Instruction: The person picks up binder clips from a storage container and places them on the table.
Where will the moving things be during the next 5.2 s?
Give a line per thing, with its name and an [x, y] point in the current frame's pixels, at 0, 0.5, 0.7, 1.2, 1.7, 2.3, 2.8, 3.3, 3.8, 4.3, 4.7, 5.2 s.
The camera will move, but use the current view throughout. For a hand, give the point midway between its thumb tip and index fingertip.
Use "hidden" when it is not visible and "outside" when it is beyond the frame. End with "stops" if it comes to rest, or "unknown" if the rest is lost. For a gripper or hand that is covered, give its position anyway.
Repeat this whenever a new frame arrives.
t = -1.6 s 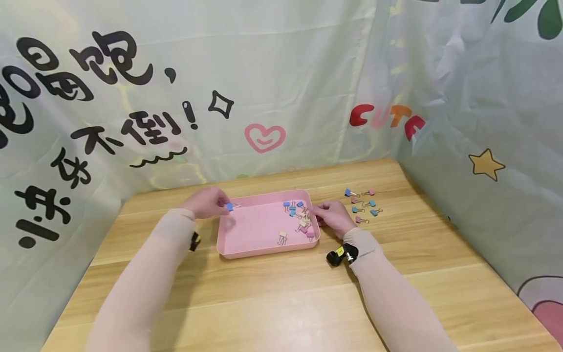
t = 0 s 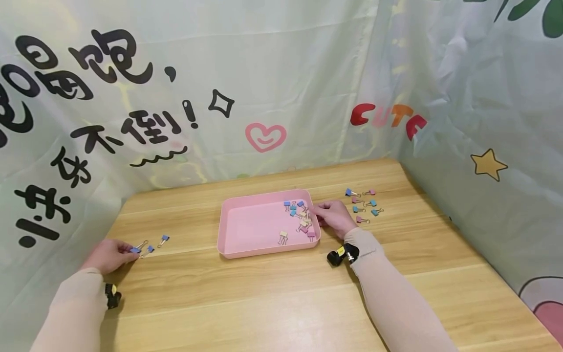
pink binder clip: [304, 229] [304, 229] [304, 229] [304, 229] [304, 229] hidden hidden hidden hidden hidden hidden [270, 208]
left hand: [137, 254] [164, 228] [194, 212] [260, 203] [297, 218] [309, 228] [310, 232] [303, 229] [304, 232] [303, 233] [299, 233] [276, 213]

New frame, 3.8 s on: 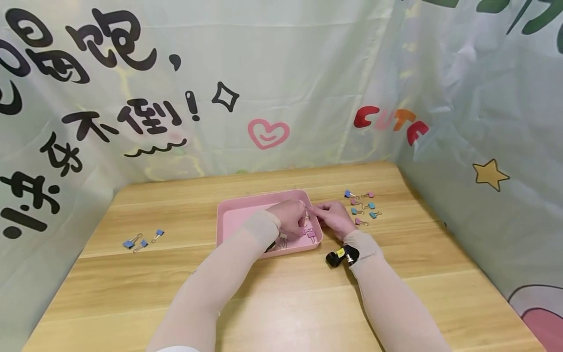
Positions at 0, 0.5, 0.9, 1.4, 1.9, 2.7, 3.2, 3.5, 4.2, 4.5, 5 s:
pink binder clip: hidden hidden hidden [273, 207] [186, 225] [149, 257] stops
left hand: [304, 232] [303, 233] [300, 233] [278, 212] [189, 228] [150, 261] [193, 224] [231, 210] [287, 213] [298, 221] [308, 230]

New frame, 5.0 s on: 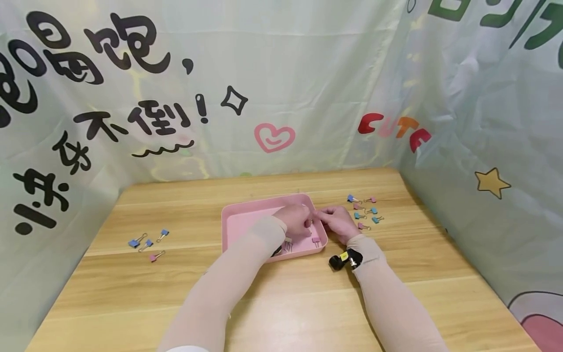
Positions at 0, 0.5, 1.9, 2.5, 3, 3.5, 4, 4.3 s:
yellow binder clip: [307, 228] [298, 220] [182, 237] stops
left hand: [313, 232] [305, 222] [189, 240] [187, 242] [205, 221] [251, 207] [289, 209] [301, 213]

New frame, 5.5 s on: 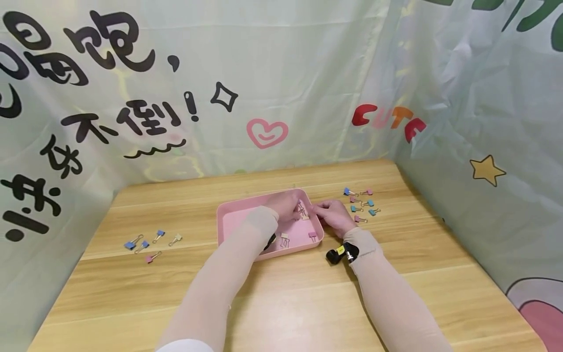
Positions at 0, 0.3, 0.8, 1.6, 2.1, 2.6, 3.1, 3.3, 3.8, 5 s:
yellow binder clip: [296, 211] [289, 209] [275, 206] [185, 214] [175, 225] stops
left hand: [306, 215] [300, 219] [280, 210] [185, 223] [178, 232] [191, 218] [235, 204] [254, 203] [290, 211] [308, 221]

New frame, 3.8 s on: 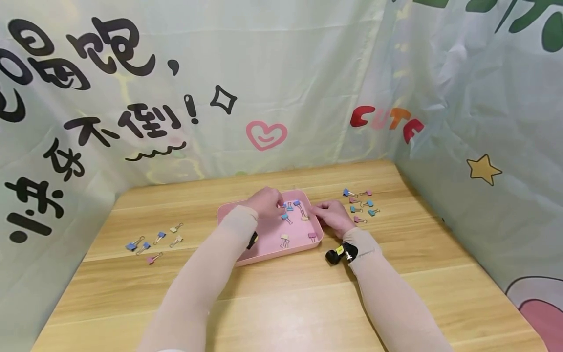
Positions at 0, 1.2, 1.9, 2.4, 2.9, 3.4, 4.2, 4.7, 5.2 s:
yellow binder clip: [304, 217] [304, 216] [301, 212] [253, 196] [188, 208] [169, 219] hidden hidden [164, 228]
left hand: [288, 211] [307, 222] [305, 217] [253, 203] [190, 214] [173, 227] [172, 224] [225, 205] [268, 208]

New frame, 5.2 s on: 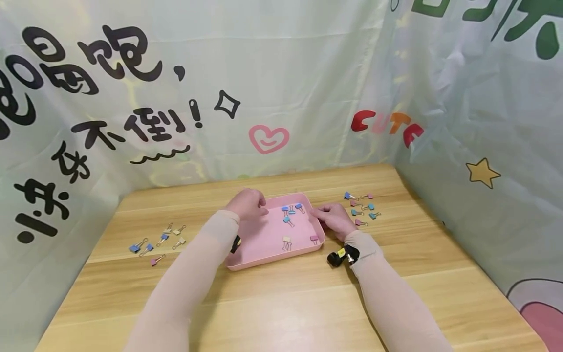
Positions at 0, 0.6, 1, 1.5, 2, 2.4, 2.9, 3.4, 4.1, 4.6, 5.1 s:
teal binder clip: [287, 220] [287, 220] [287, 219] [279, 212] [244, 207] [209, 209] [153, 241] [128, 267] stops
left hand: [270, 210] [292, 221] [295, 222] [289, 218] [251, 209] [215, 213] [156, 245] [131, 270] [157, 242] [208, 209] [248, 202]

